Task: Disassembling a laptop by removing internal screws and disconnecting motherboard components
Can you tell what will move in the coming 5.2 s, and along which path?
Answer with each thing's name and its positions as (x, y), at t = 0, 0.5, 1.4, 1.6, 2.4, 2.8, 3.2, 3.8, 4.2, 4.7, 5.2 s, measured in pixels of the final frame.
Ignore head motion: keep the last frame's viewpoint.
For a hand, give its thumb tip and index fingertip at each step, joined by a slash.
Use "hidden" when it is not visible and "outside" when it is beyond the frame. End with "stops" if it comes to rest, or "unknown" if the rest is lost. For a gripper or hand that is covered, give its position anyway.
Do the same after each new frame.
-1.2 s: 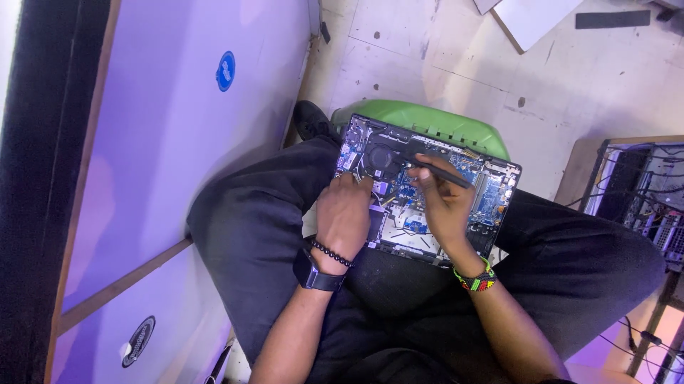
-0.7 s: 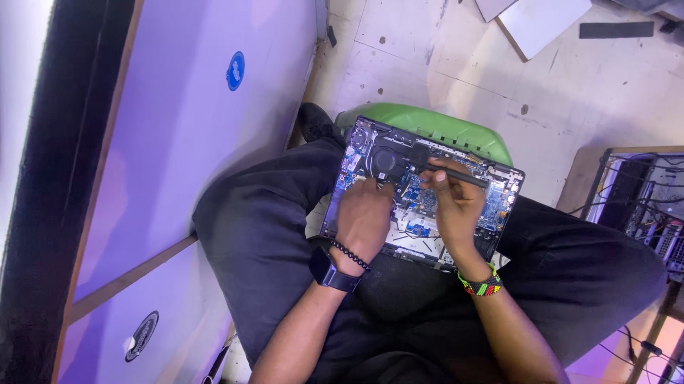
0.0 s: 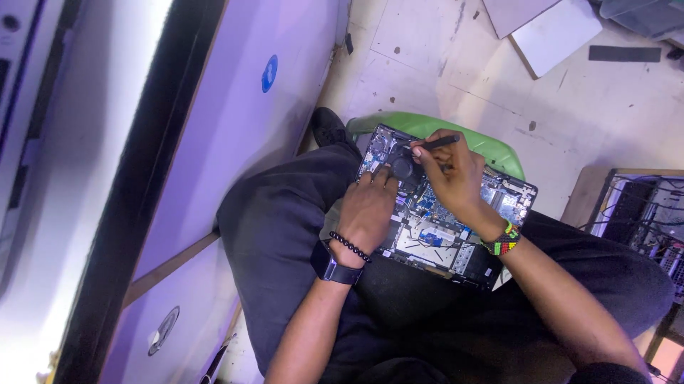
black precision screwdriver: (436, 143) (427, 141) (412, 143) hidden hidden hidden hidden hidden hidden (418, 141) (416, 144)
left hand: (384, 208)/(394, 184) (388, 206)/(401, 178) (388, 203)/(399, 179) (378, 167)/(386, 147) (413, 149)/(417, 147) (423, 147)/(420, 140) (429, 148)/(410, 145) (425, 151)/(423, 143) (441, 152)/(417, 136) (425, 148)/(424, 139) (450, 158)/(428, 127)
right hand: (420, 150)/(431, 139) (414, 145)/(424, 137) (398, 148)/(399, 145) (405, 152)/(408, 151) (406, 146)/(407, 141) (412, 143)/(408, 128) (414, 149)/(410, 150) (414, 150)/(411, 127) (411, 145)/(410, 138) (413, 152)/(407, 137) (408, 148)/(411, 149)

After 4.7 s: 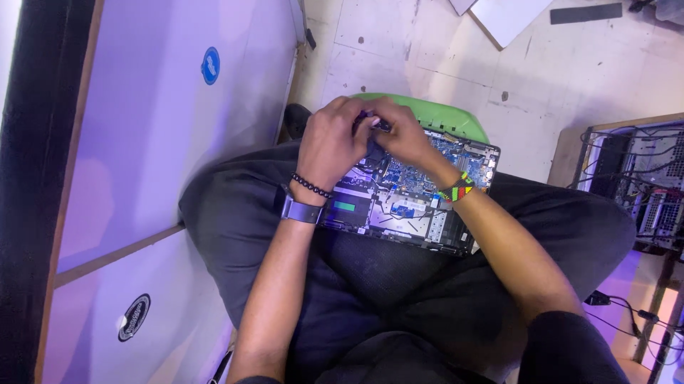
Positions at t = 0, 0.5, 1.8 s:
left hand: (372, 119)/(370, 111) (392, 124)/(367, 97) (398, 123)/(363, 96)
right hand: (369, 129)/(360, 114) (364, 126)/(367, 126) (373, 123)/(365, 118)

